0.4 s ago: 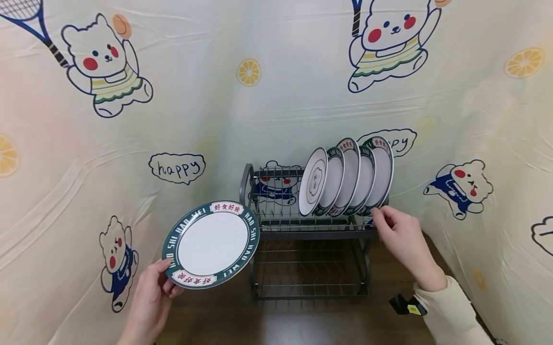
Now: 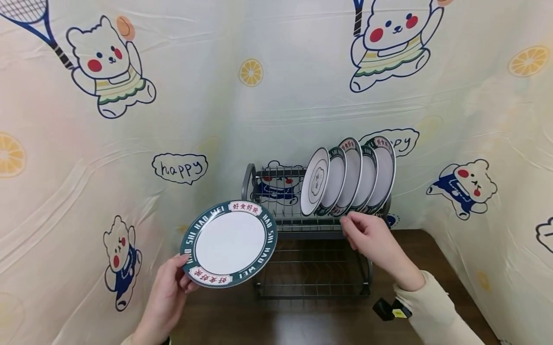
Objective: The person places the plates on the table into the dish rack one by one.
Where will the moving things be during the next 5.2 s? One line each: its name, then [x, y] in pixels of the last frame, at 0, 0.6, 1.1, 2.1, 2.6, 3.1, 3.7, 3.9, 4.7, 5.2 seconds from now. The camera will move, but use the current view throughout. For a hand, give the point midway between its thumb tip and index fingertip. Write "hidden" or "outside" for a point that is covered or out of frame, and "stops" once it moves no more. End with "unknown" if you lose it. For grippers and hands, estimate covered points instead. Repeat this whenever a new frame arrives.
white plate with green lettered rim: [228, 242] [255, 248] [273, 255] [289, 248] [306, 217] [316, 187] [314, 162] [312, 160] [303, 174] [298, 181]
left hand: [181, 260] [206, 258] [226, 260] [239, 250] [227, 227] [232, 211] [237, 210] stops
right hand: [336, 229] [309, 235] [305, 242] [321, 239] [341, 212] [350, 179] [336, 149] [326, 144] [310, 150] [304, 156]

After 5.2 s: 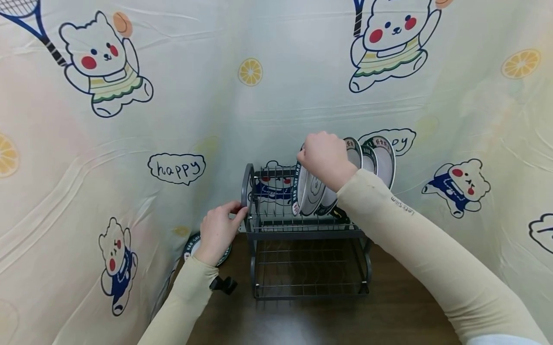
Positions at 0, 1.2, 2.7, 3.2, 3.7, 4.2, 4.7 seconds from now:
right hand: [305, 156] [293, 165] [308, 160] [329, 166] [366, 179] [391, 191] [396, 203]

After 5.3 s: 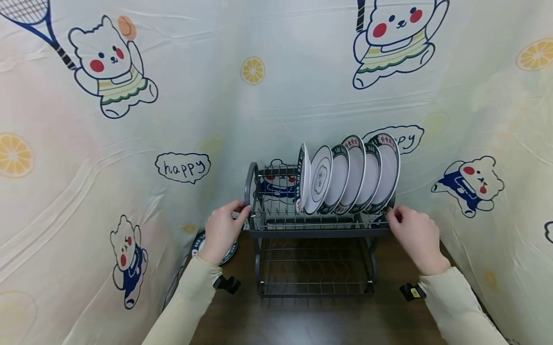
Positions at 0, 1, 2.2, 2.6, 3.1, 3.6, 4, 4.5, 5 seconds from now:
left hand: [242, 209] [238, 211] [190, 234] [188, 246] [188, 257] [189, 264] [192, 268] [194, 271] [196, 269]

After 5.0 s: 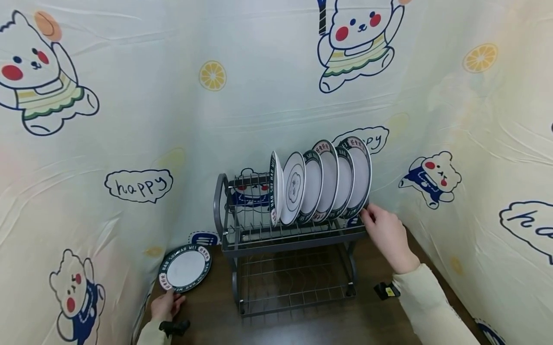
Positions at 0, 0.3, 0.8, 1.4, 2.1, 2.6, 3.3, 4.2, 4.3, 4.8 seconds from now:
white plate with green lettered rim: [185, 268] [184, 268] [182, 269] [182, 271] [181, 277] [178, 280] [175, 286] [172, 277] [172, 275] [164, 267]
left hand: [166, 294] [165, 291] [162, 293] [164, 297] [164, 303] [159, 303] [151, 302] [143, 296] [142, 296] [132, 288]

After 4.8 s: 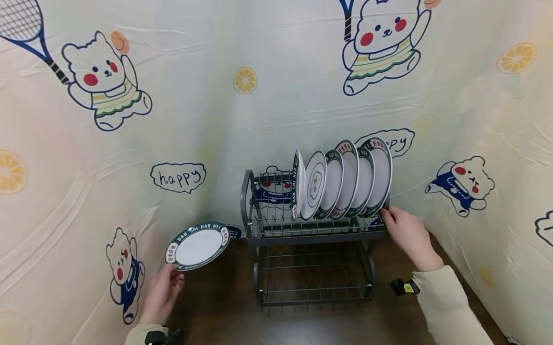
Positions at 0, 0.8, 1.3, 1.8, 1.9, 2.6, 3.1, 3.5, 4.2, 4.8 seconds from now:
white plate with green lettered rim: [198, 246] [191, 233] [187, 225] [190, 216] [195, 215] [210, 210] [227, 214] [240, 220] [272, 233] [292, 244]
left hand: [168, 266] [157, 253] [148, 246] [148, 238] [151, 235] [164, 225] [179, 224] [191, 228] [224, 235] [246, 242]
right hand: [377, 219] [377, 219] [376, 219] [377, 219] [377, 219] [383, 223] [392, 219] [379, 217] [341, 225] [335, 233]

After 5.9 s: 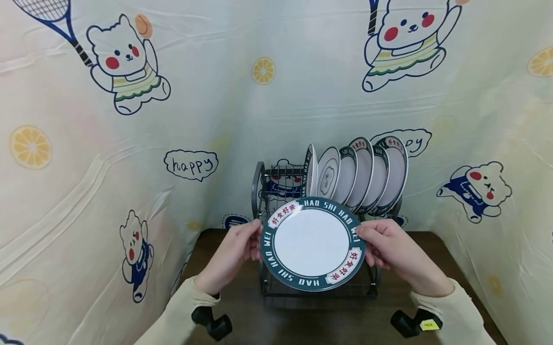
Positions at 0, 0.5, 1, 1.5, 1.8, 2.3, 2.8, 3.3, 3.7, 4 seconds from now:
white plate with green lettered rim: [312, 243] [320, 219] [317, 158] [309, 148] [307, 150] [302, 158] [297, 174] [302, 173] [299, 176] [300, 177]
left hand: [256, 229] [240, 192] [246, 191] stops
right hand: [348, 239] [358, 212] [353, 150] [334, 134] [324, 131] [305, 131] [296, 143] [294, 143] [291, 148] [290, 150]

